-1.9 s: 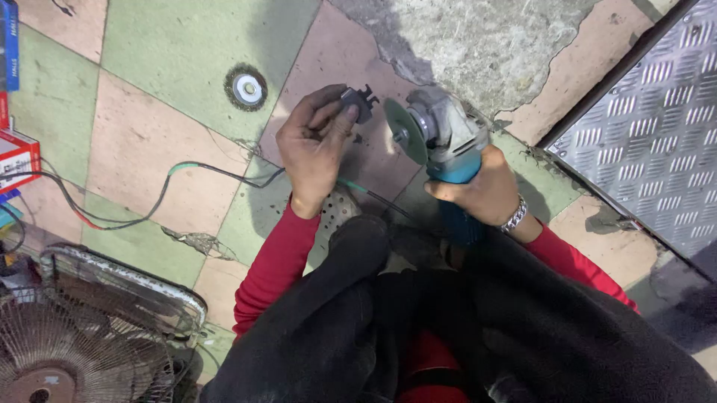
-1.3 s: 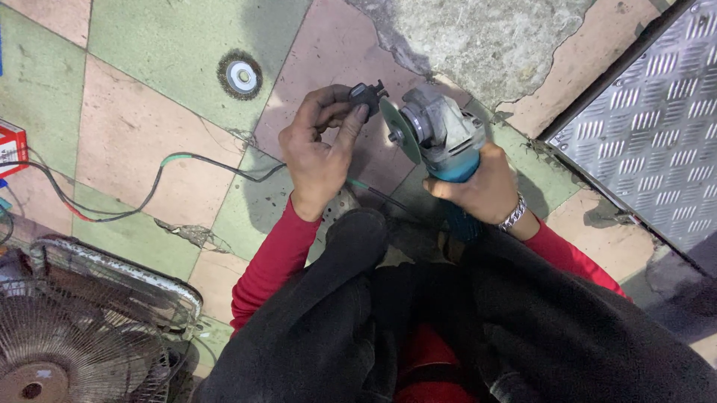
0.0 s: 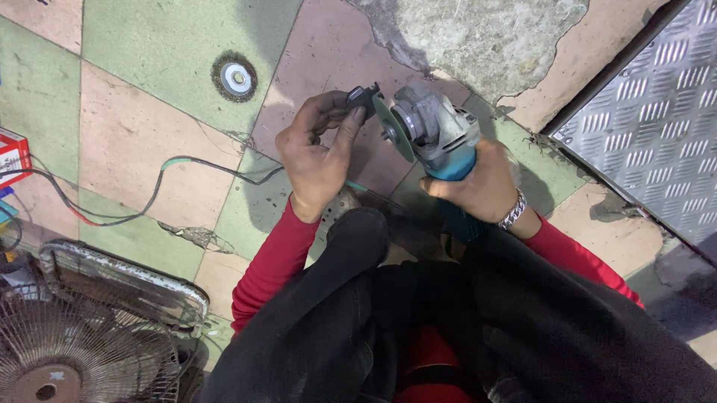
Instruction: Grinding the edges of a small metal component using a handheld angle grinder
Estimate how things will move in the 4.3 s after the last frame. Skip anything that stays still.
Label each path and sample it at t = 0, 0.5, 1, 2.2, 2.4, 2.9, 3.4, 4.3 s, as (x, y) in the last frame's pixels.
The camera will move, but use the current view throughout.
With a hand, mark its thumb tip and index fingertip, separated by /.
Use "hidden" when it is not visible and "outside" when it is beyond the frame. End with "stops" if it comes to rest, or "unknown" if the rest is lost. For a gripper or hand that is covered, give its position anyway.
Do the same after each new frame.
left hand: (360, 110)/(347, 100) (364, 111)/(352, 98) (365, 112)/(357, 102) (367, 115)/(362, 105) (367, 113)/(361, 104) (368, 113)/(362, 104) (361, 111)/(356, 100) (345, 104)/(334, 91)

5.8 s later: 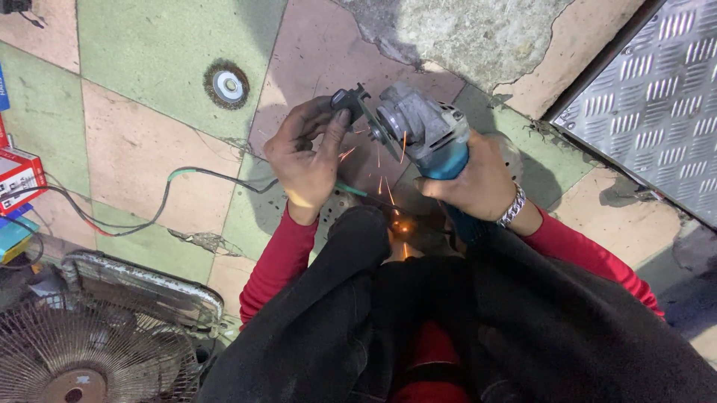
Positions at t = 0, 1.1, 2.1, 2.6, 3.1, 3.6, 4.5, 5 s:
small dark brake pad: (346, 104) (352, 109) (354, 112) (352, 109) (348, 103) (345, 100) (341, 99) (309, 100)
left hand: (342, 114)/(329, 103) (349, 118)/(341, 107) (350, 120)/(344, 113) (347, 116)/(341, 110) (342, 112)/(334, 100) (342, 112)/(331, 99) (345, 111)/(325, 94) (319, 109)/(298, 98)
right hand: (410, 185)/(434, 144) (411, 186)/(431, 149) (413, 188)/(433, 148) (412, 186)/(433, 149) (413, 188)/(431, 148) (413, 187)/(435, 149) (415, 184)/(438, 144) (416, 189)/(451, 132)

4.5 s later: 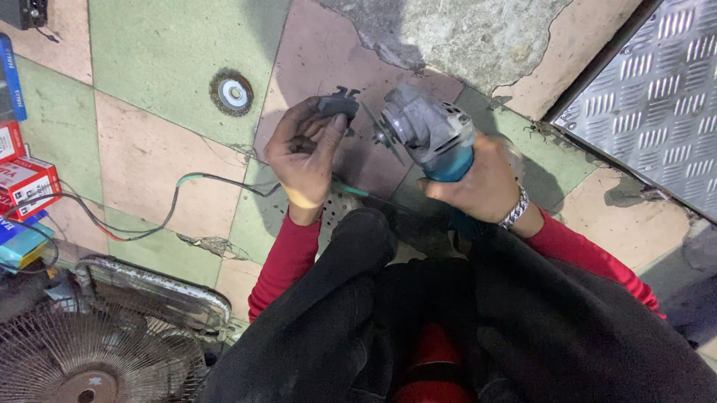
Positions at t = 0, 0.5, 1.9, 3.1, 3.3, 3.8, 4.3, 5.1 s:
blue angle grinder: (443, 149) (432, 156) (418, 147) (417, 149) (416, 150) (415, 152) (415, 153) (443, 119)
small dark brake pad: (338, 105) (308, 107) (322, 117) (325, 115) (326, 113) (330, 107) (331, 106) (325, 103)
left hand: (342, 117)/(323, 100) (318, 116)/(298, 105) (328, 127)/(309, 128) (329, 127)/(315, 123) (330, 125)/(315, 119) (332, 125)/(320, 115) (331, 127)/(320, 115) (325, 113)/(307, 98)
right hand: (415, 187)/(437, 147) (415, 192)/(448, 134) (409, 177)/(445, 115) (410, 179)/(440, 114) (410, 181)/(440, 116) (409, 181)/(438, 116) (411, 182)/(437, 118) (426, 159)/(452, 97)

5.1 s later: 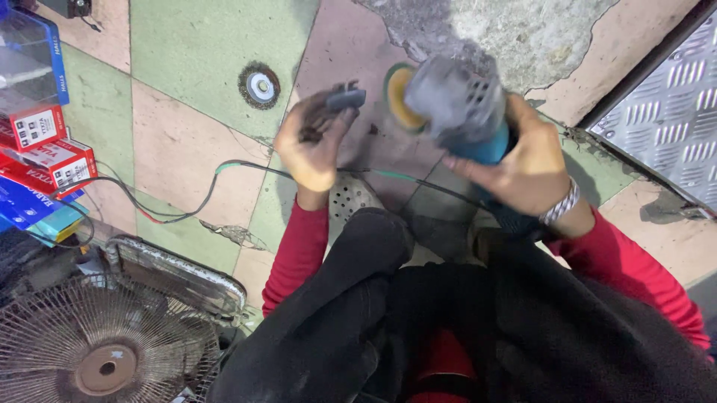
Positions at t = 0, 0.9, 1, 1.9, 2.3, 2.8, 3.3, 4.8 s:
blue angle grinder: (468, 121) (477, 107) (479, 108) (484, 104) (478, 105) stops
small dark brake pad: (345, 100) (380, 73) (380, 73) (380, 73) (381, 74) (397, 108) (404, 149) (417, 160)
small metal bracket with spring clip: hidden hidden hidden (589, 156) (583, 154) (477, 150) (438, 152) (439, 161)
left hand: (345, 110)/(327, 94) (450, 197)/(455, 160) (449, 198)/(455, 162) (465, 155)/(440, 108) (389, 89)/(365, 62) (398, 129)/(379, 92) (397, 165)/(387, 131) (414, 177)/(402, 140)
right hand: (448, 162)/(479, 97) (486, 97)/(460, 79) (490, 98)/(459, 82) (577, 159)/(600, 129) (572, 151)/(583, 138) (460, 161)/(481, 133) (440, 173)/(449, 138) (437, 180)/(440, 145)

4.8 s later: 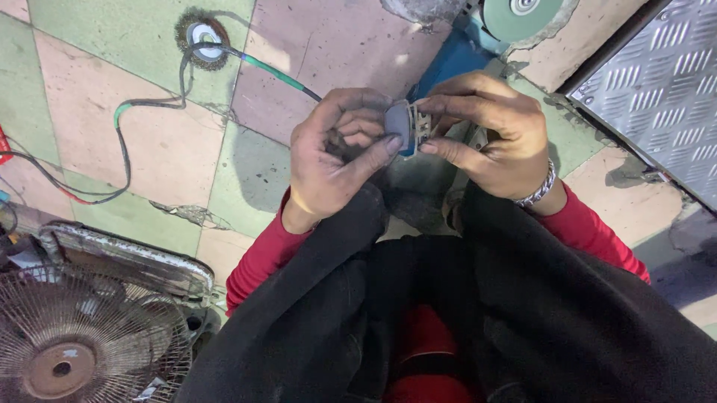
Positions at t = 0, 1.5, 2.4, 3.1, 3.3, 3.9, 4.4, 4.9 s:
small dark brake pad: (398, 124) (405, 127) (400, 124) (395, 129) (394, 130) (399, 139) (401, 146) (404, 129)
small metal bracket with spring clip: (422, 125) (430, 137) (427, 128) (422, 135) (422, 136) (428, 138) (429, 145) (426, 134)
left hand: (394, 144)/(380, 101) (402, 141)/(388, 128) (403, 133)/(383, 152) (393, 144)/(375, 151) (392, 146)/(377, 150) (398, 178)/(381, 107) (401, 180)/(392, 117) (385, 133)/(393, 113)
right hand: (419, 148)/(424, 106) (431, 123)/(433, 142) (434, 126)/(433, 104) (411, 157)/(422, 114) (411, 159)/(421, 115) (415, 159)/(431, 120) (417, 168)/(426, 125) (434, 124)/(421, 126)

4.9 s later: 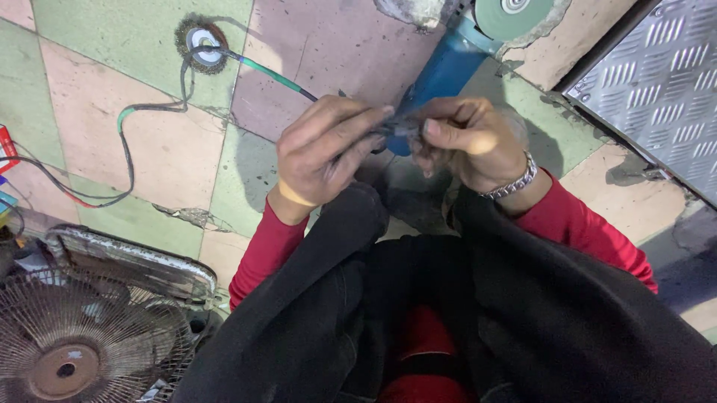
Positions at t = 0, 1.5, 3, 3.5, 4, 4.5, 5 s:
small dark brake pad: (398, 129) (386, 141) (397, 138) (394, 143) (400, 138) (387, 139) (390, 142)
small metal bracket with spring clip: (420, 134) (405, 139) (421, 142) (415, 149) (438, 144) (420, 150) (421, 155)
left hand: (378, 133)/(386, 113) (381, 121)/(382, 112) (403, 167)/(395, 117) (396, 164)/(406, 157) (379, 155)/(367, 105) (393, 152)/(378, 122) (390, 155)/(388, 124)
right hand: (428, 124)/(415, 126) (411, 120)/(408, 131) (416, 140)/(419, 128) (413, 165)/(429, 122) (420, 154)/(444, 124) (419, 166)/(430, 141) (416, 167)/(426, 142)

